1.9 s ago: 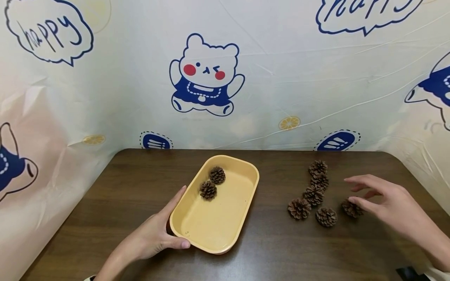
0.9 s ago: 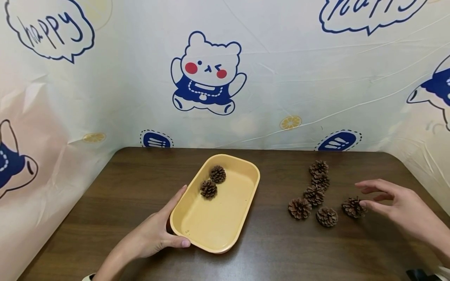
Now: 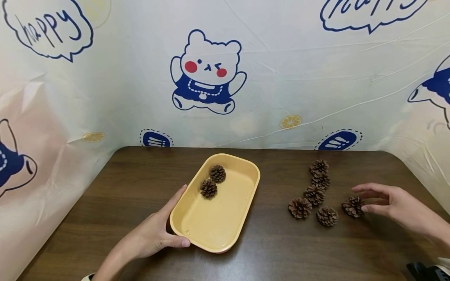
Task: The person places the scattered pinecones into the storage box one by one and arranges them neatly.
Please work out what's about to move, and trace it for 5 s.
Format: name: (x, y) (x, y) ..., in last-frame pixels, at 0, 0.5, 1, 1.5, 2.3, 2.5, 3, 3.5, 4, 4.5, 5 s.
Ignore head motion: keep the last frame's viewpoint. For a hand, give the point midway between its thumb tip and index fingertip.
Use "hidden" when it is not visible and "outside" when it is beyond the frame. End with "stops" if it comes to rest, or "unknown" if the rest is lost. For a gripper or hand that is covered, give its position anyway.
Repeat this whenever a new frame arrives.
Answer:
brown pinecone: (354, 207) (354, 207) (354, 207) (354, 207) (353, 205) (353, 204) (353, 200) (346, 197) (330, 194) (313, 191) (290, 190)
right hand: (350, 199) (350, 202) (349, 205) (347, 204) (348, 204) (348, 204) (346, 198) (338, 195) (324, 192) (305, 190) (279, 191)

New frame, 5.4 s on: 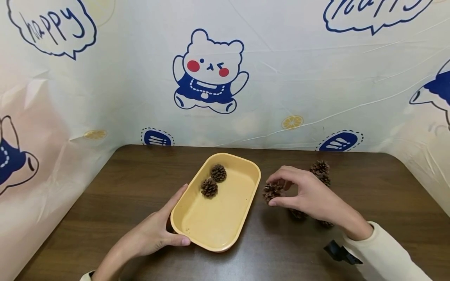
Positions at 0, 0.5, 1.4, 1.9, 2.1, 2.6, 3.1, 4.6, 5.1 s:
brown pinecone: (273, 192) (250, 197) (222, 204) (213, 204) (210, 204) (206, 205) stops
right hand: (261, 195) (239, 199) (211, 205) (202, 205) (200, 207) (196, 206) (192, 206) (193, 204) (195, 202)

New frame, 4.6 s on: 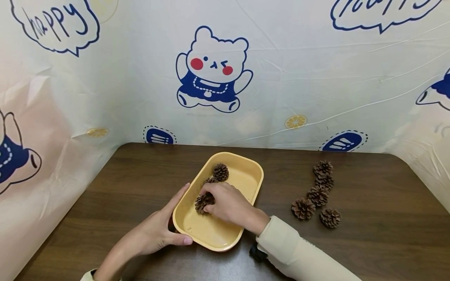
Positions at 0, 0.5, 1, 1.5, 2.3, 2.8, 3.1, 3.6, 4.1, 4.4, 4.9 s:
right hand: (195, 203) (197, 201) (196, 200) (195, 198) (195, 197) (195, 197) (195, 197) (196, 197) (200, 194) (204, 192) (218, 189)

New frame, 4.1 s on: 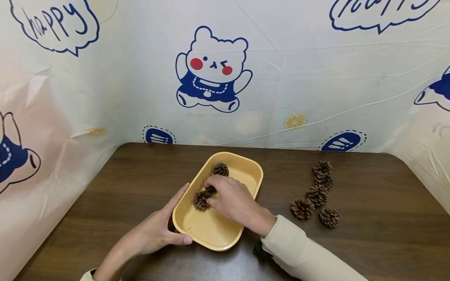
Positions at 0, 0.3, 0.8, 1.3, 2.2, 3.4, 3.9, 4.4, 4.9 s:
right hand: (199, 194) (203, 192) (217, 189) (239, 187) (280, 189) (317, 202) (323, 207) (324, 210) (324, 214)

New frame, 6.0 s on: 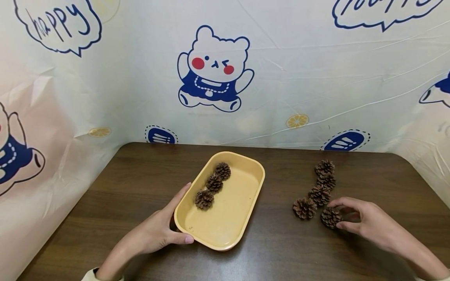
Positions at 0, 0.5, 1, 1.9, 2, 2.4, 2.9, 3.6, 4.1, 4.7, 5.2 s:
brown pinecone: (331, 218) (331, 218) (332, 218) (326, 217) (323, 217) (309, 215) (291, 217) (264, 214) (241, 213) (217, 215) (206, 220)
right hand: (325, 218) (324, 217) (325, 218) (318, 217) (316, 217) (301, 217) (282, 219) (255, 215) (231, 214) (206, 216) (197, 219)

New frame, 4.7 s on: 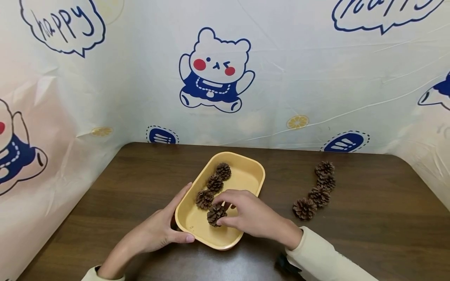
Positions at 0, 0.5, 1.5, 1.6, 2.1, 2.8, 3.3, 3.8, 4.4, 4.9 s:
brown pinecone: (217, 215) (207, 219) (201, 221) (201, 221) (200, 222) (199, 222) (197, 221) (195, 219) stops
right hand: (207, 215) (198, 219) (191, 222) (190, 221) (189, 221) (191, 219) (189, 219) (188, 216) stops

